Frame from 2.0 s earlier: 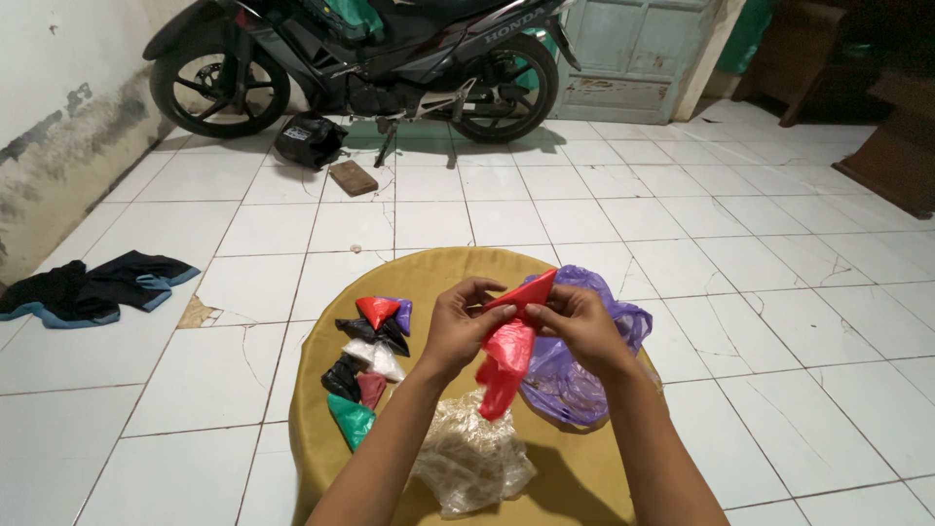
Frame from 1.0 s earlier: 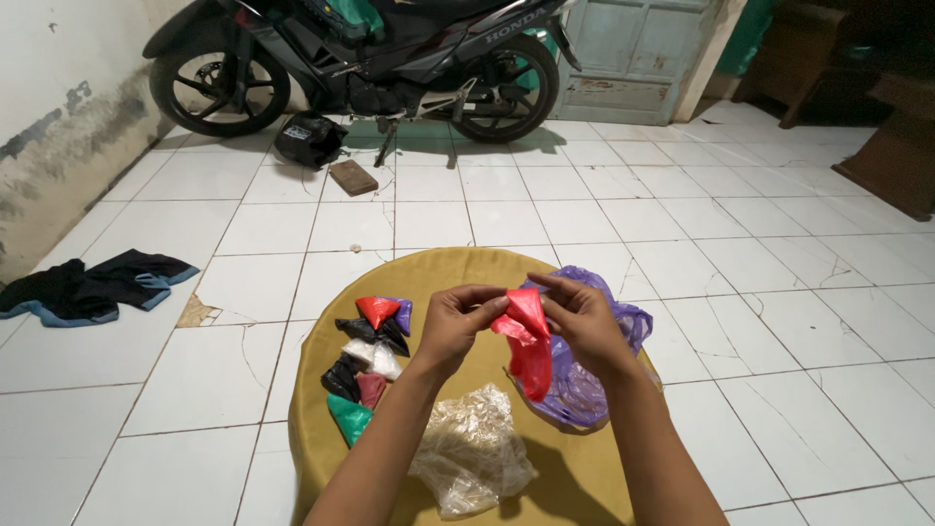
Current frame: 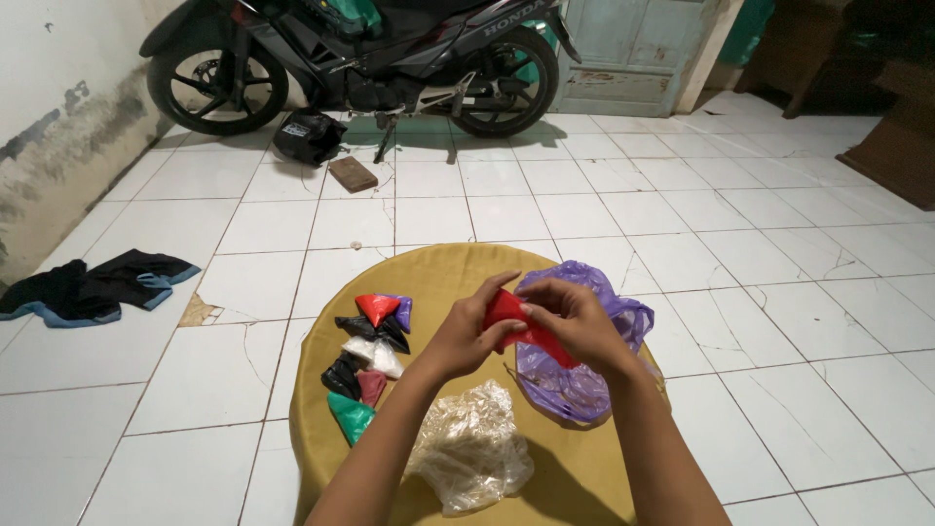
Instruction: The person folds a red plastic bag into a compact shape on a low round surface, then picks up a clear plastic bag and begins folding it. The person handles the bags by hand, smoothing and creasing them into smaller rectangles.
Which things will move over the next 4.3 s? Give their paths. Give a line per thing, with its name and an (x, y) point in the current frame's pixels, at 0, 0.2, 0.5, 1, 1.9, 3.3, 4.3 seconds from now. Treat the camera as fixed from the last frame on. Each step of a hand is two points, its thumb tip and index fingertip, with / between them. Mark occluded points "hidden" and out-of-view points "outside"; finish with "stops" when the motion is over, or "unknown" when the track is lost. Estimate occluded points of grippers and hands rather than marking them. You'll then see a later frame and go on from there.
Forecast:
red plastic bag: (520, 324) (512, 311) (510, 305) (524, 308) (520, 301) (501, 284) (492, 290)
left hand: (518, 326)/(517, 284) (509, 310)/(503, 286) (507, 300)/(495, 283) (511, 315)/(503, 292) (491, 313)/(491, 294) (511, 319)/(506, 310) (491, 312)/(492, 295)
right hand: (526, 312)/(517, 299) (528, 313)/(524, 296) (529, 313)/(529, 305) (515, 314)/(515, 299) (523, 318)/(525, 301) (517, 300)/(513, 283) (500, 310)/(499, 303)

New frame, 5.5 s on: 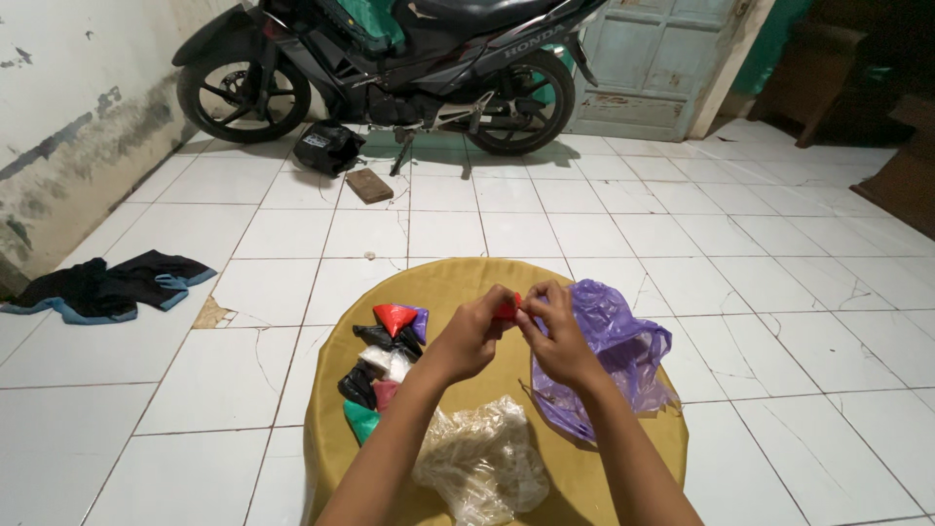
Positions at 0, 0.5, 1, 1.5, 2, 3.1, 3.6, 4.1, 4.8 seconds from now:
red plastic bag: (507, 307) (500, 301) (500, 299) (502, 302) (502, 308) (489, 305) (490, 291) (466, 292) (429, 293)
left hand: (499, 322)/(511, 301) (496, 316)/(496, 288) (502, 313)/(501, 283) (519, 316)/(522, 308) (518, 325)/(526, 313) (504, 303)/(514, 309) (485, 284)/(510, 288) (476, 290)/(492, 275) (462, 296)/(474, 306)
right hand: (515, 316)/(516, 315) (514, 315)/(516, 307) (518, 306)/(515, 297) (515, 301)/(519, 295) (499, 325)/(503, 316) (504, 313)/(506, 291) (491, 307)/(492, 294) (484, 304)/(481, 301) (470, 297)/(471, 300)

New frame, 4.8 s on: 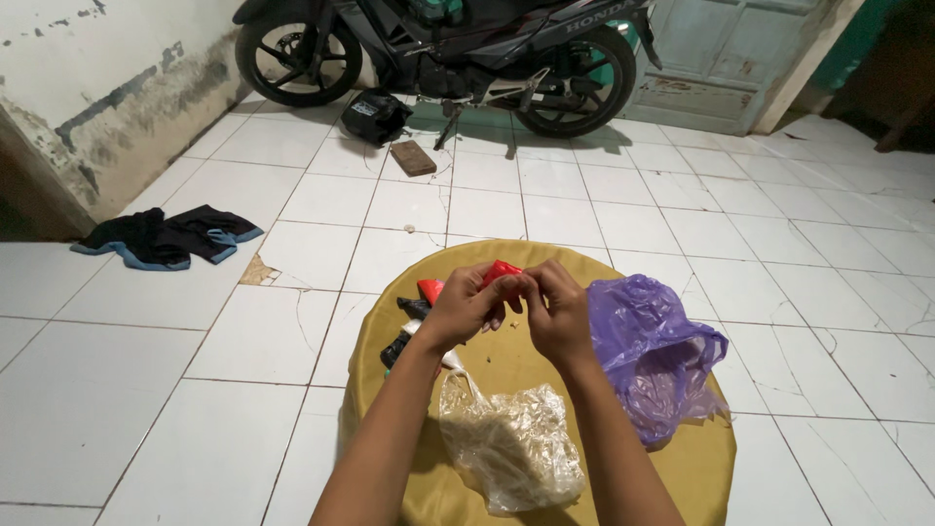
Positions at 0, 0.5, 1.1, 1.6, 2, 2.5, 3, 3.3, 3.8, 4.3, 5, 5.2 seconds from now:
red plastic bag: (501, 273) (483, 273) (432, 314) (431, 336) stops
clear plastic bag: (511, 446) (511, 446) (511, 446) (511, 446) (516, 452) (524, 423) (550, 345) (551, 322) (546, 303) (553, 286) (580, 288) (578, 291)
left hand: (512, 277)/(522, 288) (490, 274)/(492, 289) (421, 307)/(402, 294) (497, 373)/(502, 356) (479, 377)/(481, 367) (530, 331)/(519, 338) (536, 284)/(539, 279) (518, 260)/(526, 260) (437, 235)/(448, 239) (430, 241)/(444, 238) (490, 249)/(484, 261) (491, 248)/(492, 259)
right hand: (520, 279)/(520, 282) (499, 280)/(507, 250) (503, 309)/(512, 291) (555, 375)/(553, 351) (549, 401)/(543, 379) (551, 361)/(547, 353) (574, 306)/(595, 267) (591, 305)/(594, 282) (631, 291)/(629, 286) (646, 295)/(648, 288) (626, 307)/(641, 299) (621, 302)/(629, 298)

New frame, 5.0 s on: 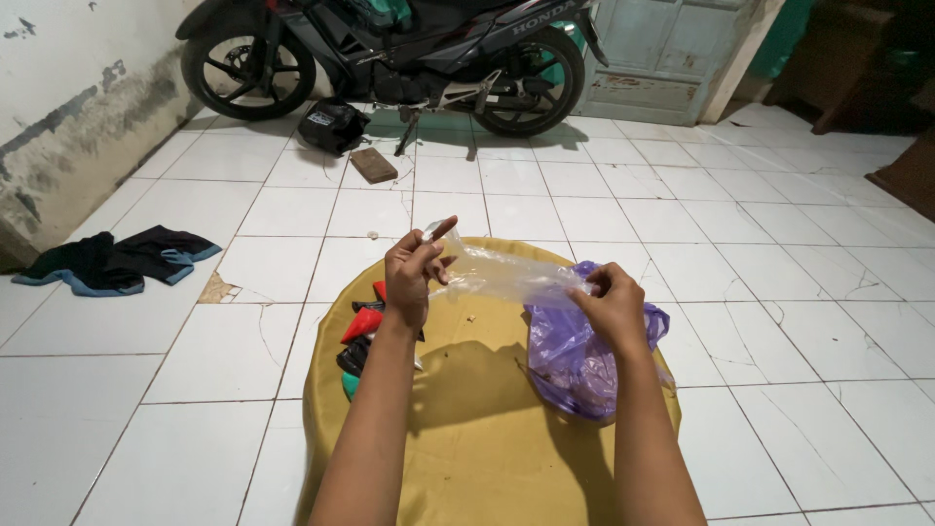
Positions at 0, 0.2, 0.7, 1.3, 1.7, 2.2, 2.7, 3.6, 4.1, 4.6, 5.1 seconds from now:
clear plastic bag: (507, 273) (504, 275) (511, 272) (518, 281) (513, 300) (502, 336) (487, 330) (509, 316) (512, 323) (492, 310) (481, 295)
left hand: (436, 245)/(431, 257) (436, 244)/(437, 254) (450, 254)/(434, 266) (443, 253)/(439, 275) (466, 275)/(443, 222) (500, 263)/(502, 259) (463, 248)/(474, 252) (461, 264)/(474, 259) (508, 268)/(511, 247) (464, 235)/(463, 238) (412, 231)/(420, 229)
right hand: (573, 294)/(587, 285) (568, 289)/(576, 285) (587, 286)/(592, 284) (608, 284)/(618, 278) (585, 290)/(582, 278) (564, 275)/(561, 270) (545, 288)/(550, 266) (567, 276)/(564, 259) (538, 280)/(539, 253) (545, 276)/(544, 262) (560, 304)/(558, 294)

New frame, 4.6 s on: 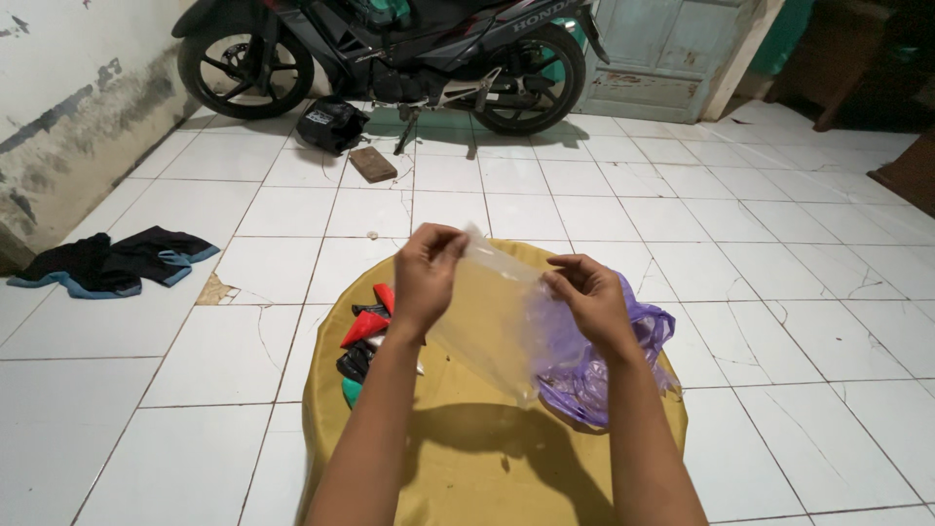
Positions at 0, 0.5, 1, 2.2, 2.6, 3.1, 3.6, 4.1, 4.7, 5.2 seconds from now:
clear plastic bag: (494, 314) (483, 298) (484, 291) (499, 319) (535, 329) (556, 333) (506, 351) (521, 367) (506, 368) (508, 367)
left hand: (464, 237)/(464, 240) (412, 232)/(419, 231) (397, 241)/(403, 244) (459, 253)/(463, 251) (503, 289)/(491, 280) (499, 290)/(493, 304) (477, 330)/(470, 338) (453, 338)/(447, 350) (454, 339)/(427, 326) (477, 434)/(472, 406)
right hand: (547, 278)/(546, 263) (562, 306)/(559, 296) (602, 272)/(595, 281) (575, 284)/(582, 267) (542, 271)/(539, 272) (564, 247)/(567, 251) (504, 291)/(509, 273) (463, 358)/(484, 334) (571, 313)/(571, 306) (586, 357)/(577, 341)

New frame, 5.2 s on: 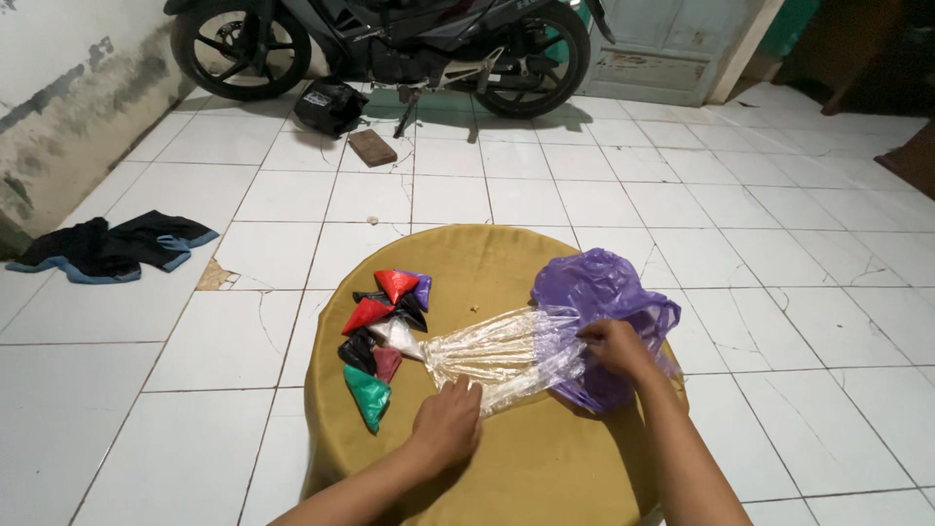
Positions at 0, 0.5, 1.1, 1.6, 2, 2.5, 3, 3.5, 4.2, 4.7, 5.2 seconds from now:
clear plastic bag: (508, 358) (506, 345) (506, 339) (512, 337) (511, 335) (523, 372) (512, 383) (520, 379) (505, 349) (511, 327) (540, 324)
left hand: (477, 425)/(473, 398) (441, 403)/(450, 388) (444, 368)/(441, 366) (446, 354)/(439, 344) (430, 347)/(434, 338) (475, 430)/(473, 397) (490, 419)/(469, 359) (465, 390)/(435, 379) (455, 349)/(434, 315) (454, 326)/(457, 297) (434, 317)/(457, 307)
right hand: (587, 348)/(578, 332) (584, 339)/(584, 328) (589, 334)/(587, 323) (597, 330)/(595, 319) (594, 339)/(592, 322) (608, 371)/(592, 353) (530, 368)/(534, 333) (570, 348)/(583, 355) (561, 344)/(558, 340) (590, 330)/(578, 306) (602, 320)/(596, 313)

